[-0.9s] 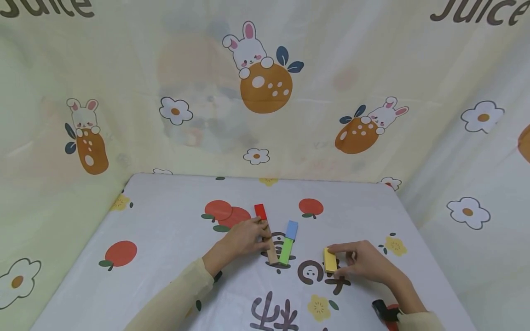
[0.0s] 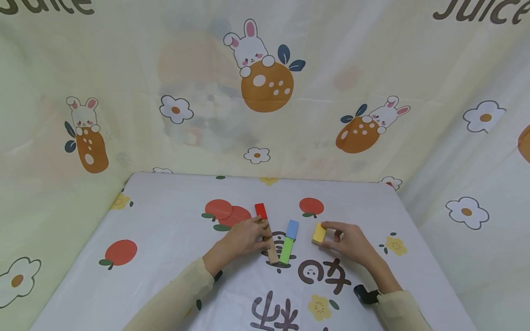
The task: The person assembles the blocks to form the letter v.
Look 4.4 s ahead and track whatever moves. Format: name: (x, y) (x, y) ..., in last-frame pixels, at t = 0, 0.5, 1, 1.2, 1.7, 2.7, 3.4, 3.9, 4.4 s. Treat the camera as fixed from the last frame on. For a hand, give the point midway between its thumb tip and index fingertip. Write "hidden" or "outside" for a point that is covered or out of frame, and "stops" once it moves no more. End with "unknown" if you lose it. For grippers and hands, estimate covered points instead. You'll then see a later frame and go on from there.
yellow rectangular block: (319, 234) (313, 226) (309, 220) (306, 216) (300, 213) (296, 213) stops
right hand: (327, 233) (321, 226) (317, 220) (316, 217) (309, 213) (305, 213) stops

